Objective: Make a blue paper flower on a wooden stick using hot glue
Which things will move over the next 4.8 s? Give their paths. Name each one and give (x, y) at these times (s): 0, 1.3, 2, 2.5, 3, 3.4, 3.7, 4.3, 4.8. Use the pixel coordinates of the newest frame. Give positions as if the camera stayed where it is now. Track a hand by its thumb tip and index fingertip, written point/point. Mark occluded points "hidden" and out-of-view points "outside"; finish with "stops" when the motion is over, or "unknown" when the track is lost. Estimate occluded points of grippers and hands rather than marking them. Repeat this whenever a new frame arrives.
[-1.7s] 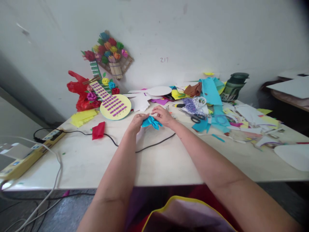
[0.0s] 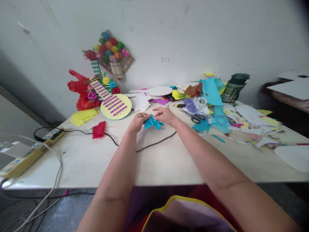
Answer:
left hand: (154, 115)/(150, 120) (152, 117)/(150, 118) (150, 114)/(150, 118) (152, 113)/(152, 118) (153, 117)/(150, 119) (153, 117)/(153, 118) (155, 118)/(155, 119) (156, 119)/(157, 120) (157, 121)/(157, 121)
right hand: (154, 119)/(154, 118) (156, 117)/(153, 115) (155, 117)/(151, 116) (156, 116)/(152, 116) (156, 119)/(150, 117) (157, 116)/(152, 113) (154, 116)/(161, 119) stops

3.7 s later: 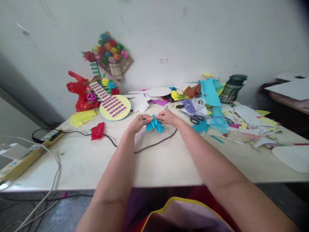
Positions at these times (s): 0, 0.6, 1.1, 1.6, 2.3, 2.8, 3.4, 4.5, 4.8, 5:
blue paper flower on a wooden stick: (155, 124) (155, 125) (156, 126) (155, 125) (154, 125) (150, 121) (150, 121) (149, 119) (147, 117) (145, 116)
left hand: (154, 119)/(154, 120) (155, 120)/(156, 121) (156, 122)/(156, 122) (154, 122)/(154, 121) (153, 121)/(153, 121) (149, 118)/(148, 118) (148, 118)/(147, 119) (146, 112)/(147, 117) (143, 109)/(144, 115) (141, 108)/(142, 115)
right hand: (153, 117)/(160, 120) (155, 117)/(159, 119) (152, 119)/(159, 121) (152, 117)/(158, 120) (153, 117)/(157, 119) (153, 118)/(153, 118) (154, 118)/(150, 118) (154, 115)/(150, 113) (171, 102)/(168, 99) (181, 103)/(178, 101)

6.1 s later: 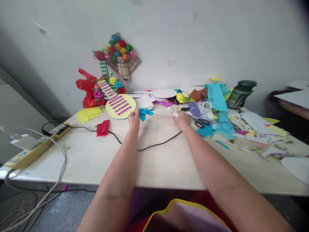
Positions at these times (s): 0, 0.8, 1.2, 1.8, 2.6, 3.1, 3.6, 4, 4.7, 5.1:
blue paper flower on a wooden stick: (145, 113) (149, 116) (149, 117) (149, 117) (149, 117) (150, 116) (147, 115) (143, 112) (151, 116) (155, 119)
white hot glue gun: (173, 112) (165, 110) (163, 112) (163, 112) (162, 111) (167, 109) (177, 105) (168, 113) (166, 117) (166, 117)
left hand: (139, 106)/(142, 113) (145, 109)/(146, 116) (146, 109)/(147, 116) (146, 108)/(147, 116) (146, 109)/(146, 115) (147, 109)/(147, 114) (143, 108)/(144, 114) (137, 107)/(138, 112) (148, 110)/(148, 113) (152, 114)/(151, 116)
right hand: (175, 117)/(176, 115) (160, 117)/(165, 120) (160, 118)/(164, 120) (159, 118)/(161, 119) (158, 118)/(160, 117) (160, 115)/(165, 119) (170, 108)/(171, 110) (170, 117)/(172, 111) (174, 112)/(175, 109) (164, 114)/(164, 118)

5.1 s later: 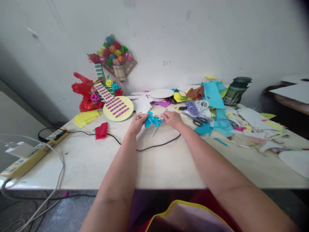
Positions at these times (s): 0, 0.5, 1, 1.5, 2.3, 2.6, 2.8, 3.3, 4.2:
blue paper flower on a wooden stick: (153, 120) (153, 121) (152, 121) (152, 122) (152, 122) (152, 122) (151, 121) (147, 117) (153, 115)
left hand: (149, 115)/(149, 117) (150, 116)/(149, 118) (149, 117)/(149, 118) (148, 116)/(149, 118) (149, 119)/(150, 118) (149, 119)/(150, 118) (148, 119)/(148, 118) (144, 115)/(143, 114) (150, 115)/(148, 109)
right hand: (162, 114)/(163, 118) (159, 119)/(158, 118) (158, 119)/(154, 117) (157, 119)/(152, 117) (157, 120)/(152, 118) (158, 120)/(153, 118) (160, 119)/(155, 117) (163, 116)/(165, 120) (158, 116)/(161, 117)

